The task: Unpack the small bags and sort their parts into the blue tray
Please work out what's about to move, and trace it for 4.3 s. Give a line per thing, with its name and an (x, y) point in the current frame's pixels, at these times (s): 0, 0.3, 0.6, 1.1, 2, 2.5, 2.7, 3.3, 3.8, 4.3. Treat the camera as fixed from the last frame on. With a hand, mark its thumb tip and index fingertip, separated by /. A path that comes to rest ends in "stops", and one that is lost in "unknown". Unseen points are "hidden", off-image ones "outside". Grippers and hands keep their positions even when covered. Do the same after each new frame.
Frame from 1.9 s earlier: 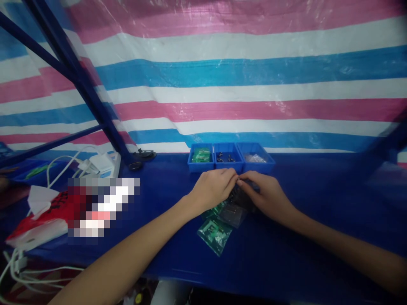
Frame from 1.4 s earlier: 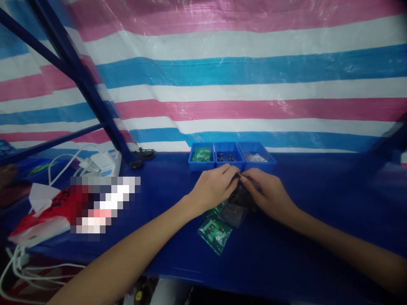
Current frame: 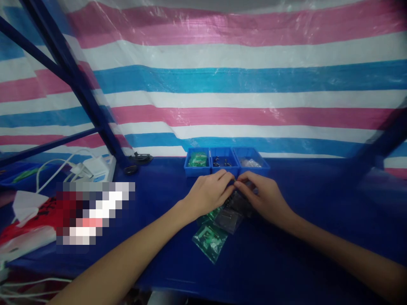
small black component: (235, 181) (235, 181) (235, 181) (236, 181) (235, 180) (225, 161) hidden hidden hidden hidden
small clear plastic bag: hidden hidden hidden hidden hidden (239, 201) (239, 201) (239, 194) (240, 184) (234, 189)
left hand: (235, 187)/(232, 182) (234, 185)/(229, 186) (235, 186)/(230, 189) (234, 186)/(236, 181) (234, 179)/(232, 187) (218, 174)/(219, 174) (222, 180)/(223, 180) (223, 183)/(225, 181) (224, 182)/(228, 178) (226, 183)/(230, 177)
right hand: (237, 184)/(238, 187) (239, 182)/(237, 187) (239, 188)/(233, 185) (238, 184)/(243, 194) (238, 183)/(234, 185) (227, 160)/(224, 163) (240, 178)/(239, 180) (244, 188)/(236, 185) (243, 177)/(239, 177) (236, 183)/(235, 183)

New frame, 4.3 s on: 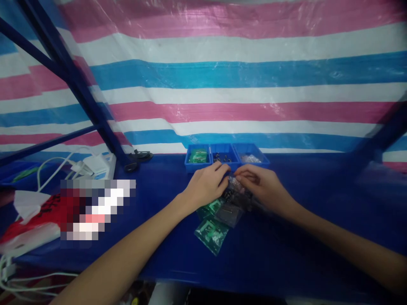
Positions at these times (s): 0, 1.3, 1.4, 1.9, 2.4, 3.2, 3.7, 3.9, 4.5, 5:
small clear plastic bag: (235, 184) (233, 171) (233, 172) (235, 173) (238, 162) (249, 157) (249, 157) (249, 157) hidden hidden
small black component: hidden hidden hidden hidden hidden hidden (216, 184) (216, 184) (231, 179) (234, 178)
left hand: (227, 178)/(230, 172) (229, 173)/(230, 172) (228, 172)/(230, 172) (233, 182)/(234, 171) (225, 170)/(228, 160) (223, 171)/(229, 162) (217, 190)/(222, 189) (216, 188)/(219, 190) (234, 181)/(231, 177) (234, 180)/(235, 177)
right hand: (236, 178)/(236, 178) (239, 173)/(235, 174) (237, 175)/(235, 175) (239, 172)/(237, 177) (246, 165)/(241, 163) (238, 182)/(239, 185) (230, 196)/(229, 197) (230, 194)/(229, 195) (235, 186)/(233, 182) (236, 181)/(235, 180)

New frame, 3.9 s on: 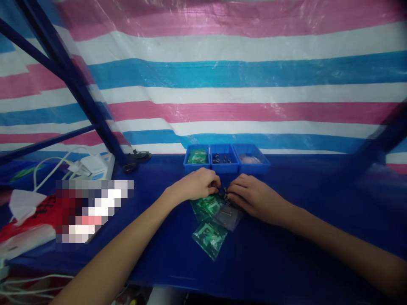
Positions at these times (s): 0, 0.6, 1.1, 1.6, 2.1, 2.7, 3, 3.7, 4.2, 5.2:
small black component: (215, 186) (230, 181) (233, 180) (232, 182) (234, 178) (233, 178) (234, 177) (233, 177) (234, 176) hidden
left hand: (215, 190)/(218, 192) (232, 183)/(229, 179) (233, 182)/(234, 179) (233, 185)/(235, 180) (233, 178)/(236, 179) (234, 182)/(233, 181) (231, 178)/(235, 176) (233, 180)/(234, 181) (232, 176)/(231, 183) unknown
right hand: (229, 197)/(228, 197) (233, 188)/(232, 184) (235, 183)/(234, 182) (235, 181)/(235, 183) (236, 180)/(235, 182) (237, 178)/(235, 178) (237, 179)/(236, 184) (237, 179)/(234, 178) (237, 180)/(234, 180) unknown

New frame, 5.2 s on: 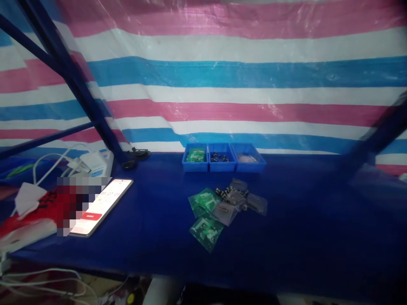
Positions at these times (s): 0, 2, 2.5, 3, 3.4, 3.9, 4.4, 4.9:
small clear plastic bag: (238, 186) (238, 186) (238, 186) (238, 186) (238, 184) (236, 183) (235, 174) (231, 175)

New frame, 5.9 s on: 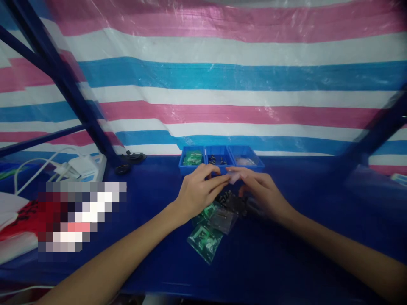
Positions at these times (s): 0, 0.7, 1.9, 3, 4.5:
small clear plastic bag: (234, 177) (253, 143) (245, 160) stops
small black component: hidden hidden (218, 193) (227, 188) (228, 185)
left hand: (225, 184)/(232, 177) (222, 183)/(224, 177) (213, 195)/(219, 192) (229, 192)/(229, 180) (228, 190)/(225, 190)
right hand: (240, 174)/(231, 182) (263, 151)/(254, 149) (227, 198)/(222, 200) (232, 190)/(229, 187) (234, 187)/(231, 186)

